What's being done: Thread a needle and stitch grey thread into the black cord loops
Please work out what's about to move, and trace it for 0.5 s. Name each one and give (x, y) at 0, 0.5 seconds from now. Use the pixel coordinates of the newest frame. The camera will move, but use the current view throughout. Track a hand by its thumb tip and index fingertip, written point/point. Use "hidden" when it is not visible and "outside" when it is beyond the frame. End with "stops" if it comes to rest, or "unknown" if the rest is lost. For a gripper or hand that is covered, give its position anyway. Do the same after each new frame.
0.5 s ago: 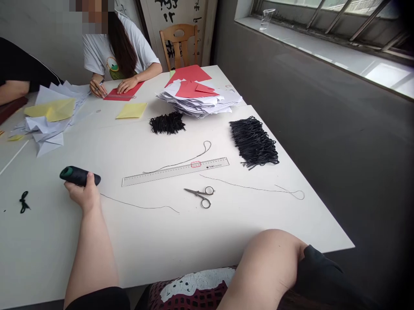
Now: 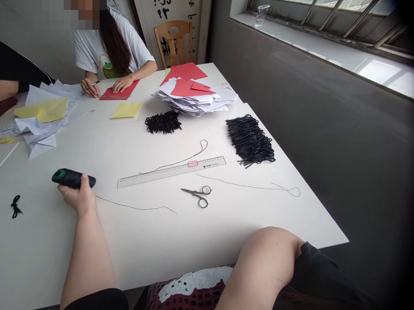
dark thread spool: (74, 179) (65, 182)
left hand: (85, 176)/(75, 180) (54, 178)/(65, 177)

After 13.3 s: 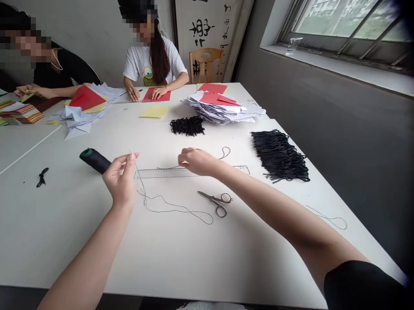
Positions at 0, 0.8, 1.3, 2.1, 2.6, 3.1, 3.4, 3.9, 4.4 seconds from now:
needle with looped grey thread: (220, 158) (214, 159) (216, 163) stops
grey spool thread strand: (162, 205) (183, 210) (185, 209) (187, 211) stops
left hand: (135, 154)/(138, 155) (189, 170)/(190, 171) (192, 166)/(194, 167) (204, 182)/(205, 188) (199, 177)/(203, 183) (204, 182)/(205, 190) stops
right hand: (184, 163)/(182, 165) (193, 170)/(196, 174) (202, 185)/(204, 189) (206, 179)/(202, 182) (204, 179)/(201, 182) (204, 178)/(203, 184) (205, 178)/(206, 188) (203, 181)/(198, 182) (206, 175)/(201, 179)

